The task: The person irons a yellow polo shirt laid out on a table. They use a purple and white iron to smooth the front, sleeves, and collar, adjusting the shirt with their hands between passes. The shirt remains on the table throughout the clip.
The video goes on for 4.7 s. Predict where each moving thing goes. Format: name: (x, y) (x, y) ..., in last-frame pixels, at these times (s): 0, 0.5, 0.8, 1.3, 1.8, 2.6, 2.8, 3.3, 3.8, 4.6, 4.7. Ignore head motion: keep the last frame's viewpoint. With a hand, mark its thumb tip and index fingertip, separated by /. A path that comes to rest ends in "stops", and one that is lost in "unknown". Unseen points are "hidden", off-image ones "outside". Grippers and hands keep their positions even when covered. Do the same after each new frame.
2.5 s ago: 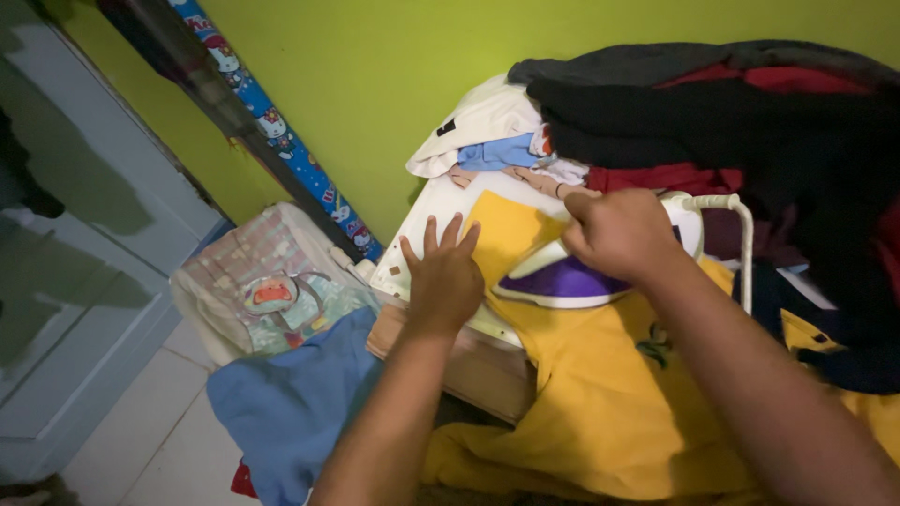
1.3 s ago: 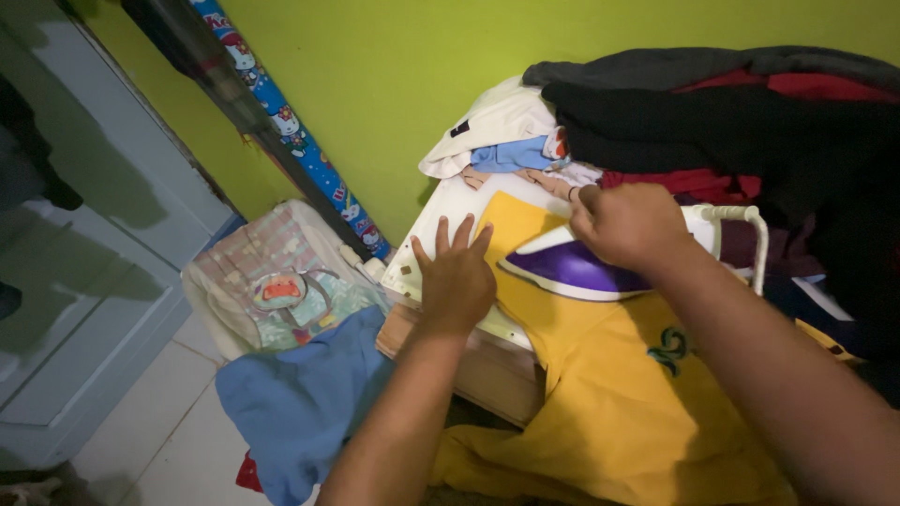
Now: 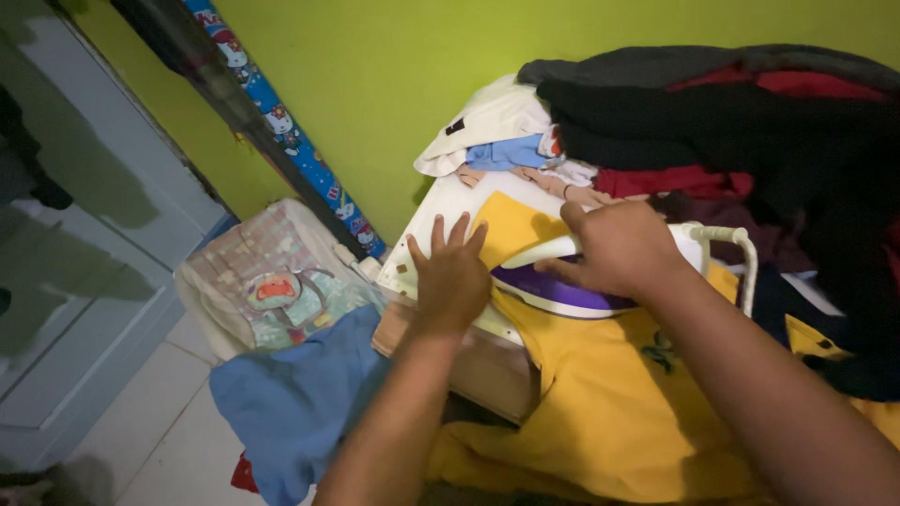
purple and white iron: (598, 275) (599, 244) (603, 257) (604, 251) (600, 251) (609, 270) (601, 257) (613, 256) (610, 259) (605, 249) (603, 237)
right hand: (543, 270)/(581, 222) (544, 213)/(595, 184) (552, 244)/(591, 204) (552, 234)/(588, 196) (549, 222)/(586, 199) (585, 240)/(593, 234) (573, 201)/(583, 201) (589, 237)/(600, 219) (604, 238)/(601, 222) (589, 225)/(591, 207) (576, 196)/(587, 197)

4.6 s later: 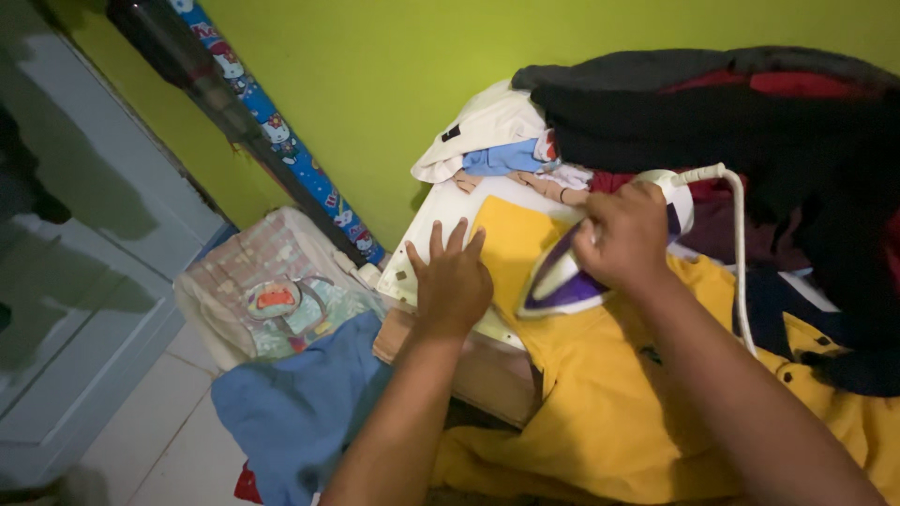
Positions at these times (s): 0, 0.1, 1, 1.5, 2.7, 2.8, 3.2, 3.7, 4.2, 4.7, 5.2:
purple and white iron: (602, 253) (600, 241) (592, 239) (593, 249) (585, 242) (580, 236) (599, 279) (588, 241) (612, 311) (612, 319) (581, 285)
right hand: (585, 230)/(586, 212) (572, 202)/(582, 203) (560, 206)/(572, 203) (574, 229)/(576, 213) (555, 206)/(584, 193) (549, 194)/(584, 190) (577, 226)/(615, 223) (554, 206)/(594, 193) (580, 287)/(617, 270) (588, 298)/(625, 285) (544, 260)/(583, 243)

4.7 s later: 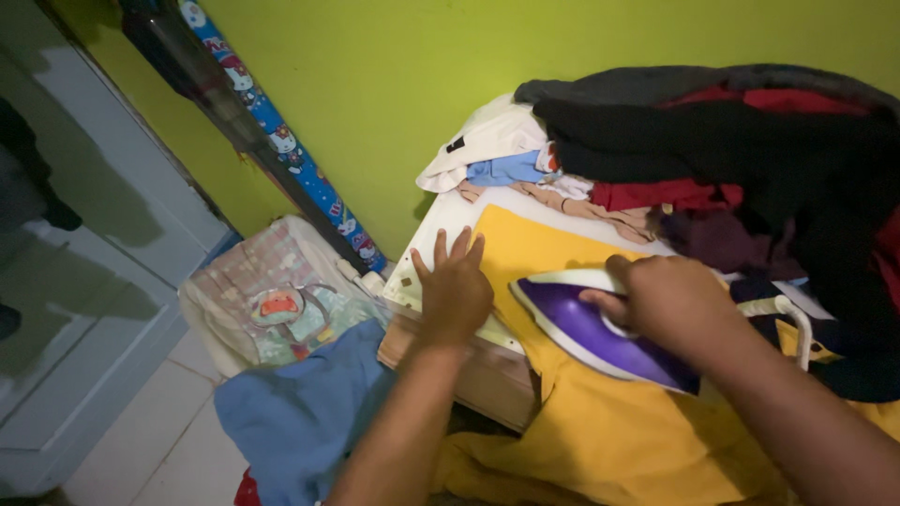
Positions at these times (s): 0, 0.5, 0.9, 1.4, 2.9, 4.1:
purple and white iron: (613, 323) (582, 290) (629, 311) (600, 284) (602, 275) (736, 377)
right hand: (589, 302)/(625, 289) (546, 265)/(583, 249) (603, 283)/(643, 275) (572, 256)/(608, 246) (572, 246)/(604, 223) (720, 350)/(768, 341)

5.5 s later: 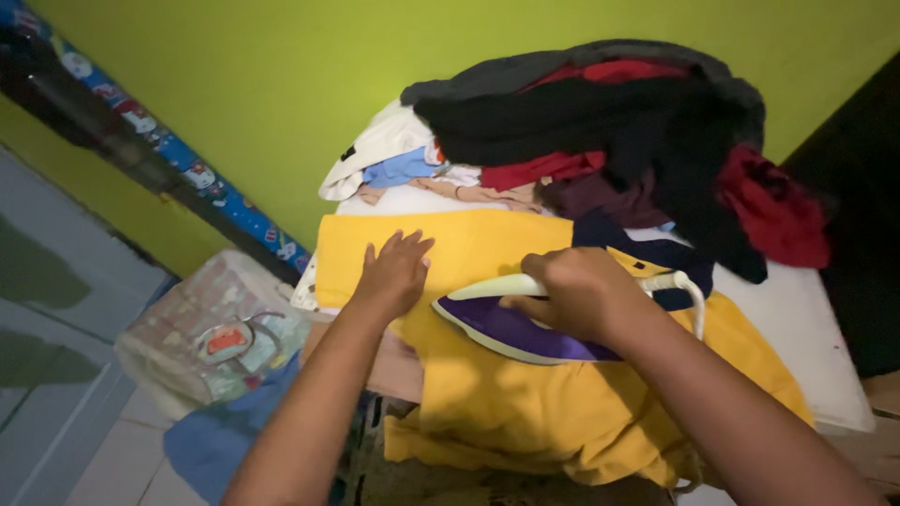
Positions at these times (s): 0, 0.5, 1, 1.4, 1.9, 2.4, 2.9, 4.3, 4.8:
purple and white iron: (546, 319) (522, 311) (527, 312) (534, 304) (546, 271) (553, 291) (548, 243) (559, 247) (563, 249)
yellow polo shirt: (555, 374) (526, 358) stops
left hand: (426, 264)/(430, 241) (429, 271)/(432, 241) (426, 272)/(428, 240) (427, 272)/(427, 240) (432, 273)/(429, 239) (449, 290)/(426, 236) stops
right hand: (511, 307)/(539, 285) (485, 303)/(516, 280) (493, 316)/(523, 278) (500, 302)/(539, 276) (507, 248)/(550, 237) (517, 270)/(560, 258) (512, 211)/(550, 207) (521, 215)/(565, 210) (522, 229)/(565, 216)

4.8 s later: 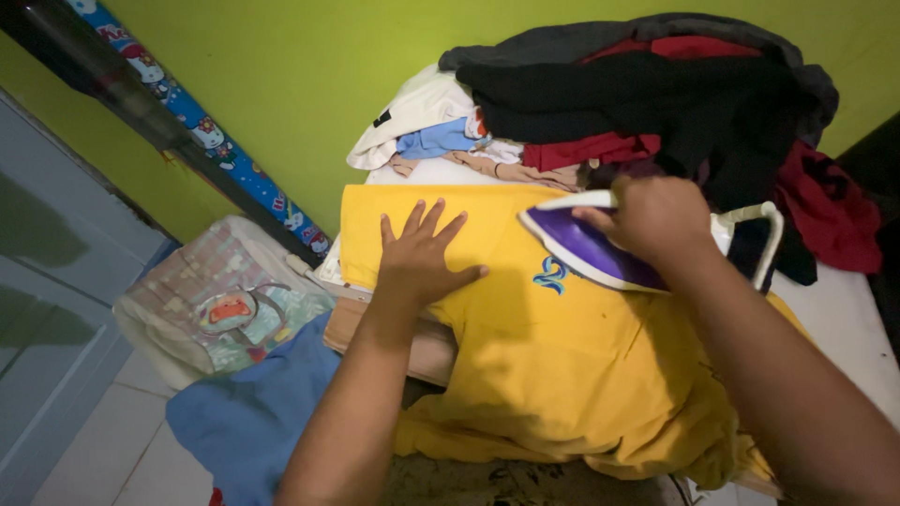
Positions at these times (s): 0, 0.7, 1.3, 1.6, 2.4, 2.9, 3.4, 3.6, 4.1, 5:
purple and white iron: (619, 243) (613, 256) (603, 267) (595, 278) (575, 284) (615, 263) (615, 256) (599, 273) (604, 251) (604, 272)
right hand: (576, 218)/(623, 207) (591, 199)/(621, 192) (571, 214)/(601, 216) (565, 241)/(582, 233) (544, 256)/(561, 248) (592, 215)/(607, 208) (596, 200)/(611, 199) (579, 243)/(590, 232) (580, 196)/(590, 184) (567, 294)/(599, 238)

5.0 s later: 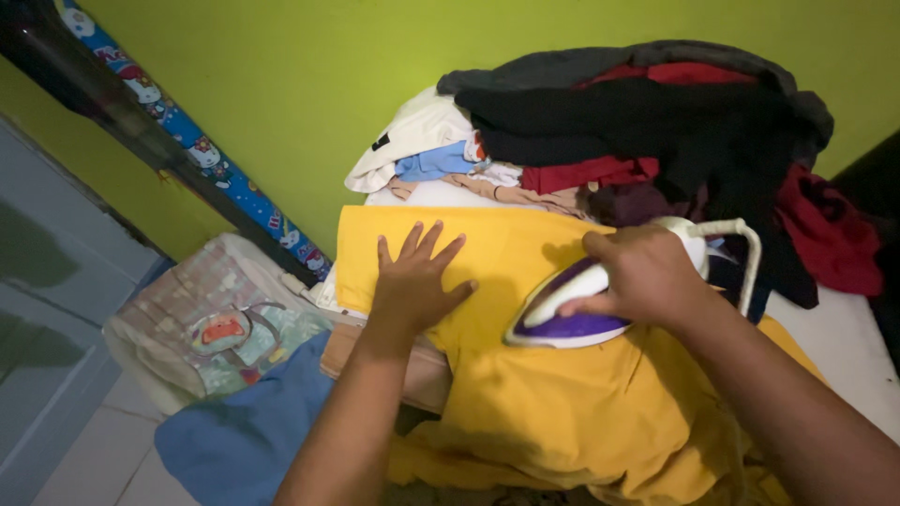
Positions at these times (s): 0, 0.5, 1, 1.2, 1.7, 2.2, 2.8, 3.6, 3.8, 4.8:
purple and white iron: (602, 292) (609, 274) (602, 267) (600, 268) (600, 258) (596, 250) (599, 261) (606, 278) (593, 283) (566, 292)
left hand: (474, 288)/(460, 238) (477, 288)/(462, 237) (474, 288)/(460, 238) (473, 283)/(457, 236) (530, 287)/(496, 224) (533, 291)/(506, 224) (496, 262)/(503, 222) (473, 257)/(494, 229) stops
right hand: (566, 315)/(597, 258) (571, 259)/(601, 229) (557, 247)/(585, 195) (559, 242)/(590, 199) (563, 223)/(599, 198) (557, 211)/(599, 212) (559, 223)/(597, 206) (578, 230)/(594, 240) (564, 238)/(574, 235) (543, 263)/(550, 261)

